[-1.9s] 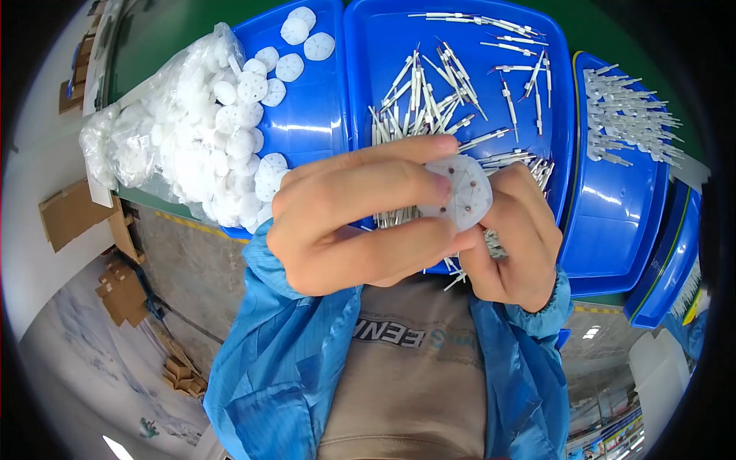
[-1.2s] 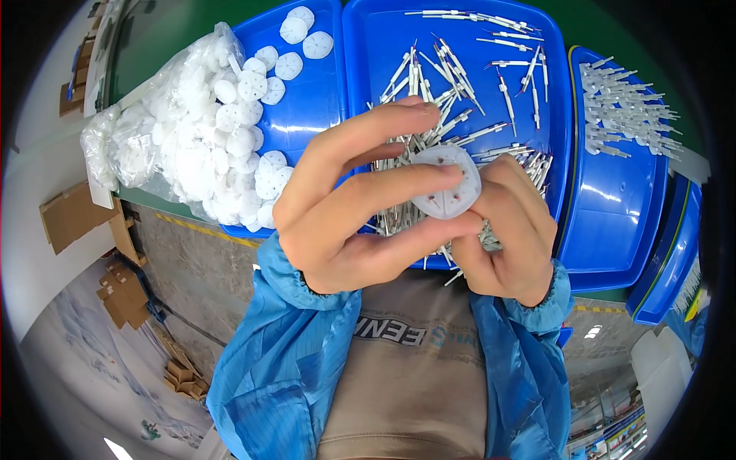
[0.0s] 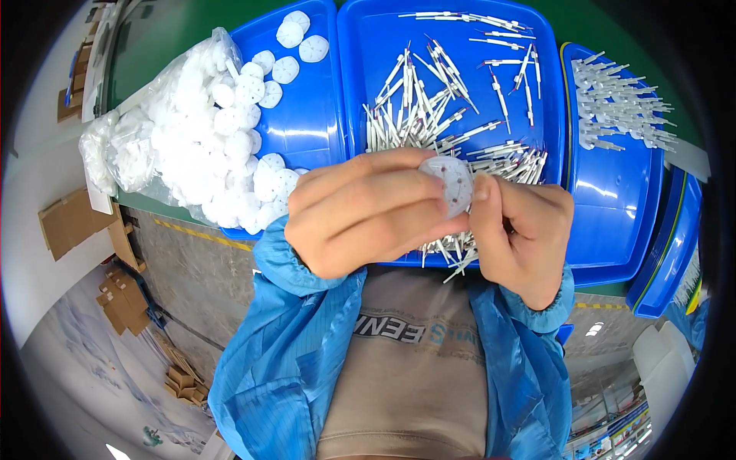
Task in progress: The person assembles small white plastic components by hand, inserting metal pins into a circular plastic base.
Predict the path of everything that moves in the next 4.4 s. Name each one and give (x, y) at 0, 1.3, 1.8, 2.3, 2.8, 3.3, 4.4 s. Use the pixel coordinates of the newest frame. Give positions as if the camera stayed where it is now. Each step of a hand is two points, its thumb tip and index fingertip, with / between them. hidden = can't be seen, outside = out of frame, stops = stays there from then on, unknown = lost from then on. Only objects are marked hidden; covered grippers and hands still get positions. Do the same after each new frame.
white plastic disc with pins: (445, 186) (440, 170) (539, 203) (611, 146) stops
white perforated plastic disc: (285, 69) (285, 69) (285, 69) (285, 69) (294, 101) (371, 123) (417, 138)
white-sleeved metal pin: hidden hidden hidden hidden hidden (496, 155) (446, 168)
left hand: (438, 211)/(442, 205) (437, 196)/(435, 161) (458, 188)/(481, 133) (333, 84)/(304, 31) (296, 120)/(295, 82) (389, 136)/(389, 105) (423, 183)/(405, 136)
right hand: (463, 197)/(473, 211) (455, 204)/(472, 192) (554, 251)/(550, 236) (630, 137)/(621, 137) (535, 115)/(541, 96) (488, 177)/(498, 150) (431, 187)/(434, 167)

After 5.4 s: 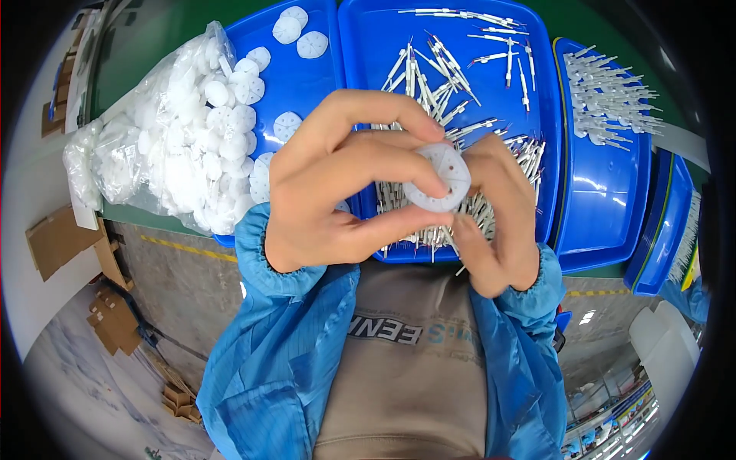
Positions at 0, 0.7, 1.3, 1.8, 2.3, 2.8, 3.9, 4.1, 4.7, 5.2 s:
white perforated plastic disc: (437, 177) (384, 219) (388, 230) (488, 109) (524, 116) (489, 148) (415, 123) (411, 118) (394, 106) (391, 92)
white-sleeved metal pin: hidden hidden hidden (446, 174) (484, 188) (447, 206) hidden hidden (403, 190) (399, 186)
white-sleeved metal pin: hidden hidden hidden (466, 159) (470, 152) (485, 189) hidden hidden hidden hidden
left hand: (438, 208)/(439, 178) (393, 213)/(403, 238) (399, 233)/(394, 235) (406, 132)/(404, 91) (435, 148)/(435, 100) (433, 169)/(430, 129) (379, 170)/(356, 128) (388, 169)/(368, 127) (386, 166)/(367, 120) (372, 141)/(366, 111)
right hand: (443, 214)/(445, 185) (427, 177)/(408, 189) (492, 79)/(489, 68) (469, 169)/(462, 158) (461, 165)/(476, 154) (459, 192)/(467, 177) (471, 116)/(494, 130) (460, 110)/(483, 112) (468, 183)/(489, 143) (469, 140)/(480, 124)

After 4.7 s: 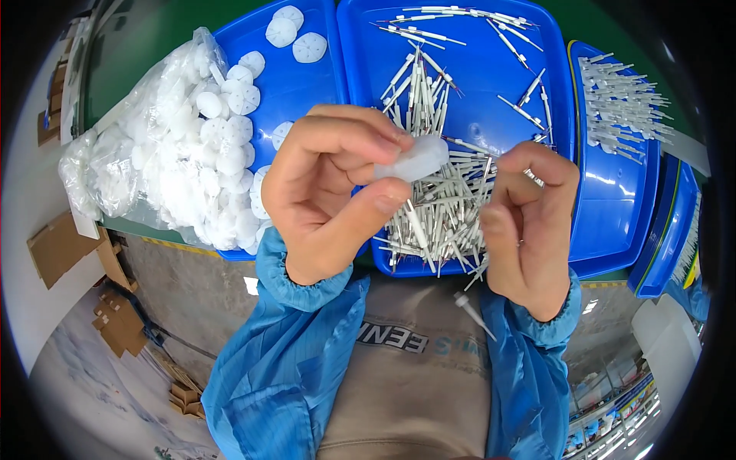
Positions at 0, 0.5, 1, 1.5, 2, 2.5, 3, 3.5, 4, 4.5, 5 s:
white perforated plastic disc: (414, 159) (408, 150) (410, 145) (438, 173) (469, 220) (490, 240) (500, 264) (449, 214) (469, 192) (488, 205) (493, 220)
white-sleeved metal pin: (415, 224) (412, 222) (420, 214) (438, 252) (454, 289) (471, 300) (486, 309) (437, 287) (441, 263) (469, 267) (461, 275)
white-sleeved metal pin: (474, 315) hidden hidden hidden hidden hidden (504, 276) (515, 296) (506, 233) (503, 239) (508, 247)
white-sleeved metal pin: hidden (474, 127) (464, 188) (460, 193) (484, 243) (495, 274) (503, 303) (457, 279) (458, 261) (486, 263) (479, 270)
left hand: (396, 196)/(375, 146) (382, 176)/(372, 134) (395, 170)/(378, 129) (431, 201)/(413, 157) (448, 277)/(437, 214) (471, 269)/(477, 251) (485, 296)/(481, 243) (421, 237)/(423, 152) (440, 212)/(449, 160) (463, 230)/(467, 183) (477, 239)/(478, 207)
right hand: (480, 202)/(503, 161) (479, 151)/(491, 134) (487, 199)/(466, 176) (457, 209)/(457, 198) (446, 250)/(461, 226) (499, 286)/(503, 249) (504, 302)/(507, 291) (494, 295)/(516, 271) (481, 229)/(491, 226) (482, 238)/(491, 238) (484, 253)/(497, 237)

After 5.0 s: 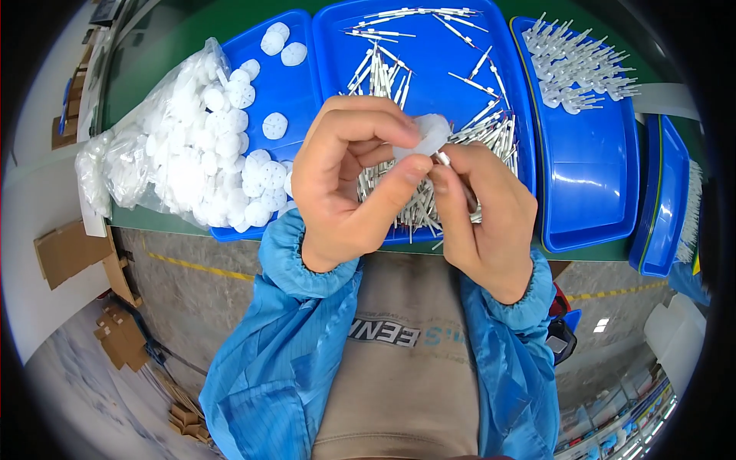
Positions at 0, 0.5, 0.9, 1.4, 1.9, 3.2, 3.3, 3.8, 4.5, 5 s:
white perforated plastic disc: (423, 138) (424, 157) (388, 157) (329, 100) (348, 71) (375, 90) (374, 90) (373, 101) (386, 130) (383, 156)
white-sleeved metal pin: (400, 188) (396, 198) (393, 207) (322, 148) (355, 110) (374, 138) (375, 141) hidden hidden hidden
white-sleeved metal pin: (417, 183) (414, 193) (412, 201) (334, 148) (366, 110) (384, 143) (385, 144) (383, 141) (372, 174) hidden
white-sleeved metal pin: hidden hidden hidden (425, 152) (404, 125) (425, 116) (421, 116) (422, 137) (408, 153) hidden
left hand: (415, 161)/(403, 124) (428, 180)/(418, 140) (399, 189)/(386, 144) (297, 108)/(320, 89) (317, 89)/(333, 75) (348, 105)/(357, 82) (350, 108)/(354, 82) (362, 121)/(360, 89) (369, 178)/(359, 129) (381, 188)/(362, 134)
right hand: (430, 182)/(436, 160) (429, 183)/(435, 155) (442, 202)/(445, 179) (434, 158)/(435, 143) (389, 142)/(378, 135) (410, 136)/(412, 118) (408, 133)/(414, 118) (403, 140)/(406, 133) (376, 160)/(388, 137) (394, 183)/(391, 155)

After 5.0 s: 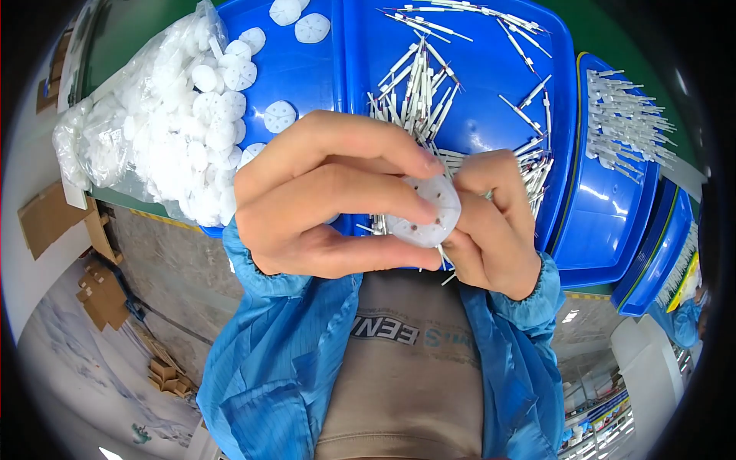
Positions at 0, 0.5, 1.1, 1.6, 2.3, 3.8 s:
white perforated plastic disc: (425, 210) (439, 219) (389, 137) (394, 133) (412, 152) (428, 173)
white-sleeved metal pin: hidden hidden (398, 218) (385, 210) hidden hidden
white-sleeved metal pin: hidden hidden (422, 202) (418, 205) (424, 221) hidden
white-sleeved metal pin: hidden hidden (472, 143) (454, 177) (451, 183) hidden
left hand: (417, 247)/(416, 200) (420, 249)/(424, 241) (372, 157)/(360, 119) (360, 151)/(364, 116) (415, 200)/(391, 145) (414, 206)/(425, 188)
right hand: (428, 232)/(433, 206) (460, 227)/(467, 226) (484, 151)/(482, 134) (445, 190)/(449, 168) (429, 197)/(437, 182) (445, 185)/(435, 176)

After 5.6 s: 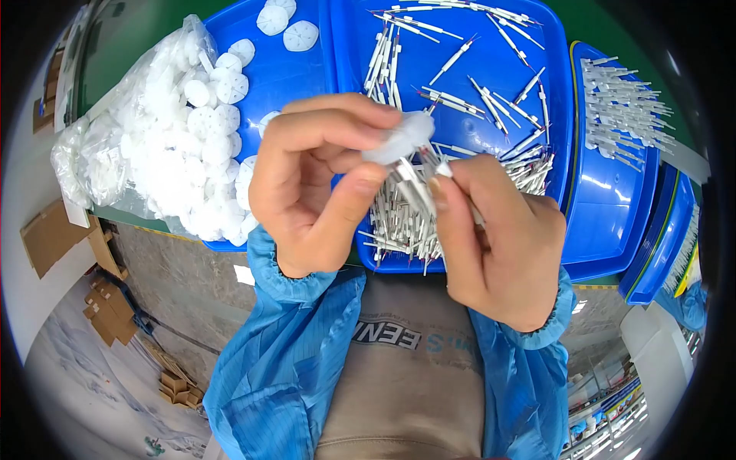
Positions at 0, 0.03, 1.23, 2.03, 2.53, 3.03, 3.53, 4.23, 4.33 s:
white perforated plastic disc: (399, 138) (393, 138) (402, 199) (396, 170) (396, 172) (379, 202) (641, 216) (635, 165) (635, 165)
white perforated plastic disc: (269, 123) (269, 123) (269, 123) (269, 123) (269, 123) (269, 123) (269, 123) (269, 123) (311, 132)
left hand: (374, 172)/(360, 131) (370, 171)/(356, 131) (408, 250)/(367, 186) (404, 206)/(391, 143) (404, 214)/(393, 161) (391, 250)/(346, 210) (344, 191)/(358, 174) (269, 161)/(257, 129) (279, 151)/(261, 125)
right hand: (442, 192)/(447, 187) (439, 193)/(443, 187) (421, 211)/(431, 187) (424, 207)/(422, 185) (425, 209)/(422, 191) (430, 196)/(438, 137) (676, 240)/(657, 222) (576, 190)/(573, 193) (528, 180)/(535, 183)

